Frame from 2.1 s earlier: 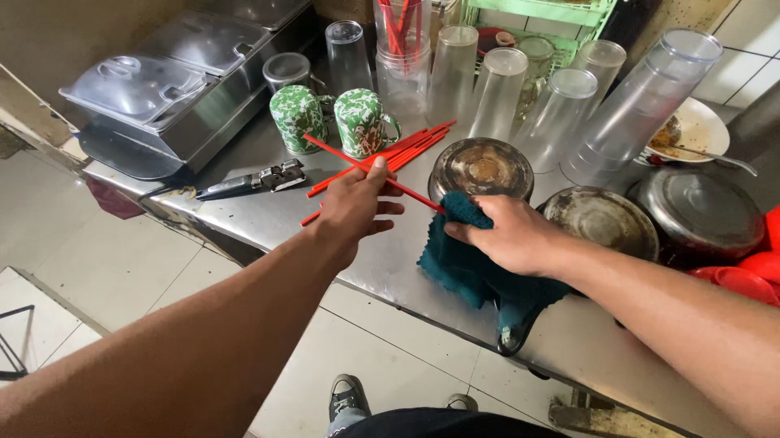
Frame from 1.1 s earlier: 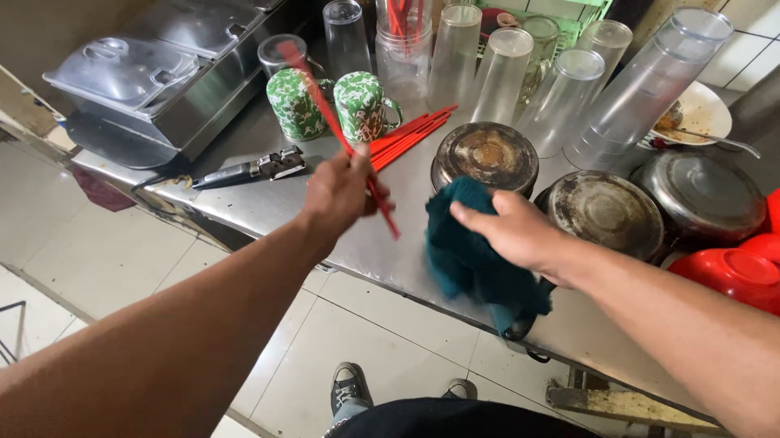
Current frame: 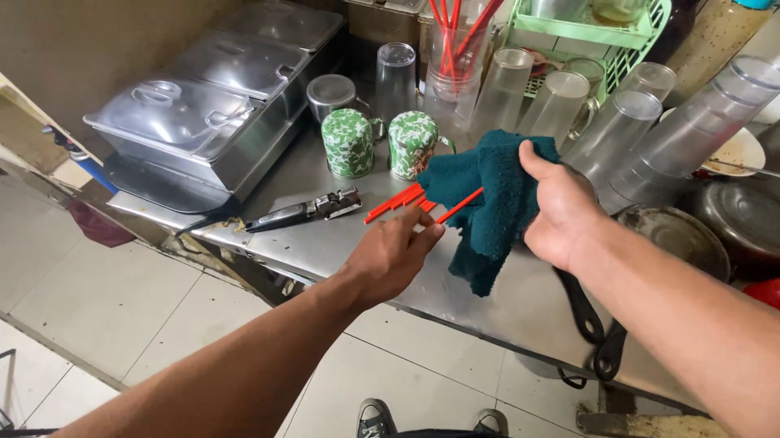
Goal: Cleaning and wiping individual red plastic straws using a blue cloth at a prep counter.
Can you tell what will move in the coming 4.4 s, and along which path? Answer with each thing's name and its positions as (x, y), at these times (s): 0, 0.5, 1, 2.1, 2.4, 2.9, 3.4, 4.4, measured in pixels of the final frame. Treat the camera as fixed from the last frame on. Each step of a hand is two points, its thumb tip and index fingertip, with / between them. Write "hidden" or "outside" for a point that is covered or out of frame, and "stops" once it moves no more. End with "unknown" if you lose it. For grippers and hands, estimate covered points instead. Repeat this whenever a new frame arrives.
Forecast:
dark teal cloth: (490, 201) (489, 213) (514, 242) (543, 245) (512, 249) (506, 248) (515, 234) (481, 258)
red plastic straw: (479, 192) (478, 196) (509, 223) (537, 233) (518, 223) (510, 218) (454, 213) (411, 163)
left hand: (438, 227)/(429, 235) (430, 227)/(429, 243) (463, 249)/(464, 260) (490, 258)/(489, 275) (488, 245)/(489, 258) (479, 238)/(486, 243) (450, 218)/(454, 225) (449, 185)/(439, 190)
right hand: (525, 139)/(499, 150) (521, 154)/(499, 165) (552, 183)/(526, 192) (579, 194)/(551, 203) (531, 201)/(509, 207) (525, 195)/(501, 203) (536, 180)/(519, 188) (459, 216)/(457, 231)

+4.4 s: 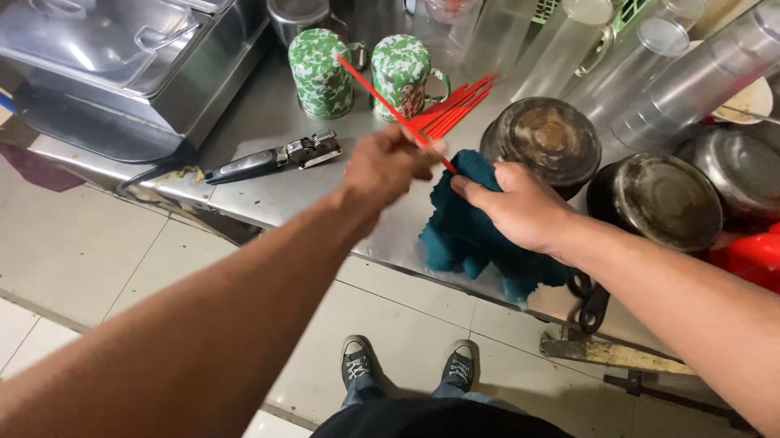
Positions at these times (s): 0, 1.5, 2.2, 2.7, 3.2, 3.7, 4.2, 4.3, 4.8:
dark teal cloth: (478, 234) (549, 272) (574, 258) (580, 275) (539, 255) (463, 247) (459, 235) (454, 208) (523, 189)
red plastic straw: (399, 117) (459, 155) (493, 146) (501, 162) (469, 121) (359, 97) (329, 112) (412, 104) (458, 146)
left hand: (444, 145)/(431, 151) (500, 174)/(482, 189) (539, 173)/(526, 182) (537, 191)/(529, 188) (504, 160)/(498, 156) (382, 105)/(388, 109) (338, 127)/(357, 145) (382, 164)/(386, 166) (429, 191)/(436, 181)
right hand: (455, 184)/(451, 201) (530, 225)/(539, 231) (551, 207)/(546, 216) (556, 223)/(539, 227) (517, 195)/(503, 216) (435, 193)/(432, 210) (457, 172)/(464, 188) (475, 142)/(451, 170) (567, 125)/(543, 136)

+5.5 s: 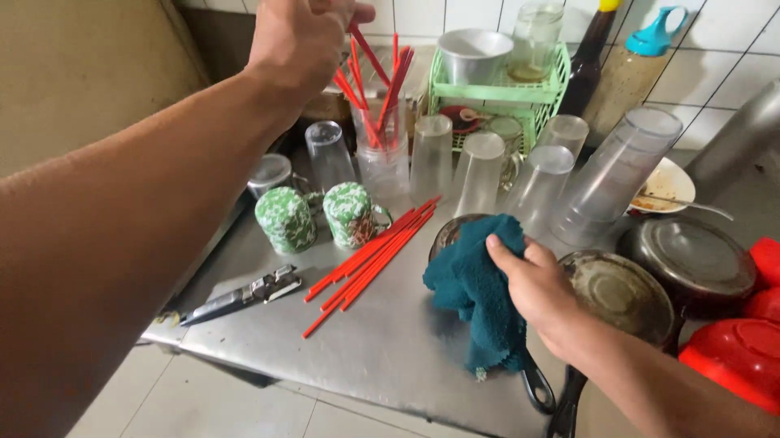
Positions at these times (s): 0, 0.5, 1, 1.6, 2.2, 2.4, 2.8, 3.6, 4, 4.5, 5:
dark teal cloth: (481, 286) (471, 277) (464, 294) (463, 315) (456, 342) (439, 345) (427, 331) (508, 296) (507, 287) (470, 276) (455, 254)
red plastic straw: (369, 55) (350, 54) (354, 105) (354, 105) hidden hidden hidden hidden hidden hidden hidden
red plastic straw: hidden hidden hidden hidden (378, 275) (387, 286) (395, 255) (494, 303) (493, 290) (456, 282) (456, 240)
left hand: (341, 22)/(342, 39) (362, 37)/(347, 43) (298, 21)/(282, 30) (357, 318)/(344, 290) (347, 334)/(340, 312) (344, 325)/(338, 324) (370, 313)/(365, 301) (451, 336)/(448, 352) (436, 328)/(428, 331) (414, 325)/(406, 333) (399, 281)/(392, 296)
right hand: (492, 240)/(476, 249) (480, 237)/(466, 249) (479, 248)/(466, 258) (485, 274)/(470, 278) (480, 304)/(469, 304) (468, 298)/(450, 300) (485, 275)/(435, 278) (550, 240)/(518, 251) (564, 232)/(522, 238) (519, 214)/(483, 224) (507, 193)/(474, 204)

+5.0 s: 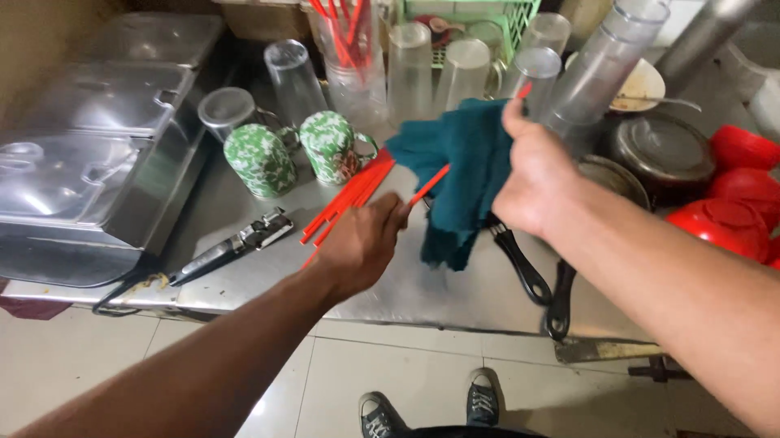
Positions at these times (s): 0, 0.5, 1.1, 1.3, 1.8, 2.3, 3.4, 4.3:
dark teal cloth: (458, 173) (426, 168) (448, 176) (478, 150) (485, 168) (491, 201) (515, 207) (516, 190)
red plastic straw: (461, 156) (439, 126) (465, 136) (459, 157) (493, 148) (502, 165) (521, 191) (501, 199)
left hand: (405, 207)/(397, 225) (391, 191)/(388, 204) (420, 200)/(409, 214) (412, 204)/(412, 234) (458, 213)/(450, 233) (473, 237)/(464, 250) (479, 241)/(474, 259) (448, 252)/(441, 269)
right hand: (512, 96)/(474, 115) (464, 88)/(426, 111) (493, 101)/(464, 118) (536, 71)/(507, 90) (533, 89)/(503, 106) (519, 128)/(486, 150) (557, 139)/(530, 159) (563, 125)/(524, 142)

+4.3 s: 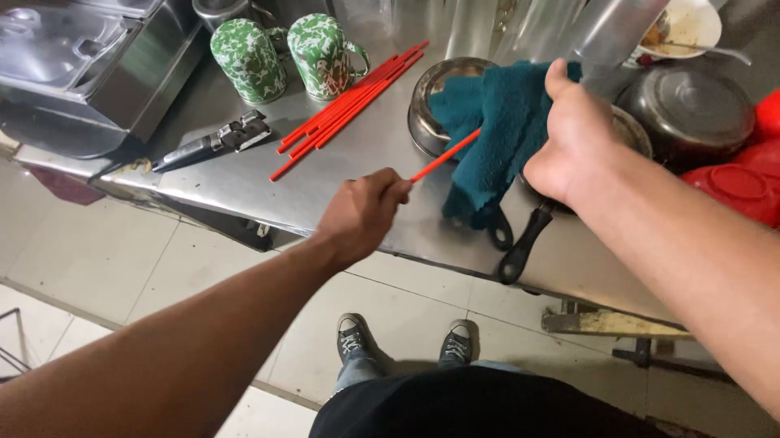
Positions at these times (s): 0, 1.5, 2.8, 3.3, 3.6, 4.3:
dark teal cloth: (495, 131) (428, 138) (425, 140) (414, 125) (387, 151) (417, 125)
red plastic straw: (473, 136) (433, 119) (424, 120) (407, 118) (406, 112) (411, 120)
left hand: (405, 183)/(400, 201) (373, 154)/(366, 178) (377, 164)/(370, 194) (361, 163)/(355, 194) (359, 158)/(355, 187) (365, 159)/(357, 198)
right hand: (556, 60)/(513, 78) (473, 73)/(448, 86) (459, 63)/(417, 87) (450, 52)/(414, 72) (414, 81)/(397, 95) (456, 49)/(418, 69)

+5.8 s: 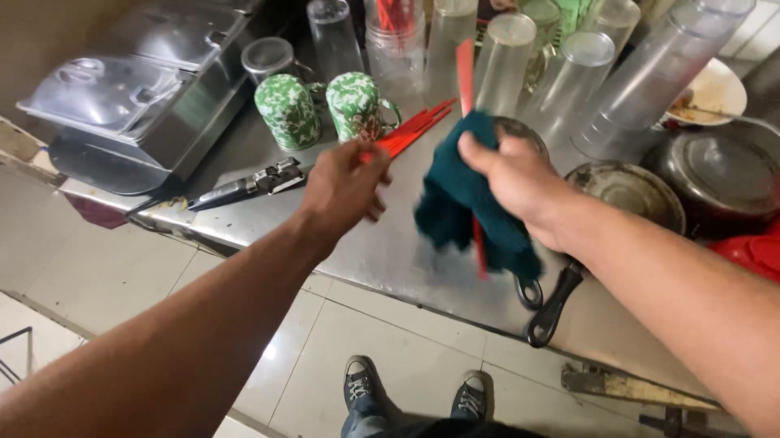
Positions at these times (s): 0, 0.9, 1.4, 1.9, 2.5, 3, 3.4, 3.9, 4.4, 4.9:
dark teal cloth: (466, 201) (476, 217) (429, 215) (425, 200) (408, 218) (441, 225) (479, 243) (478, 237) (458, 220) (453, 219)
red plastic straw: (473, 161) (412, 184) (425, 201) (399, 185) (389, 206) (414, 212) (479, 235) (481, 233) (464, 213) (442, 209)
left hand: (384, 156)/(387, 159) (353, 171)/(336, 184) (378, 198)/(361, 206) (354, 180)/(339, 187) (345, 203)/(334, 209) (366, 212)/(345, 219) (429, 233)/(405, 240) (434, 231)/(411, 241) (416, 220)/(407, 224) (396, 208)/(374, 220)
right hand: (463, 139)/(452, 156) (451, 206)/(462, 198) (414, 216)/(418, 207) (414, 203)/(415, 195) (395, 221)/(399, 210) (428, 229)/(444, 215) (475, 249)/(475, 230) (469, 241)/(468, 224) (445, 224)/(444, 205) (436, 223)/(438, 204)

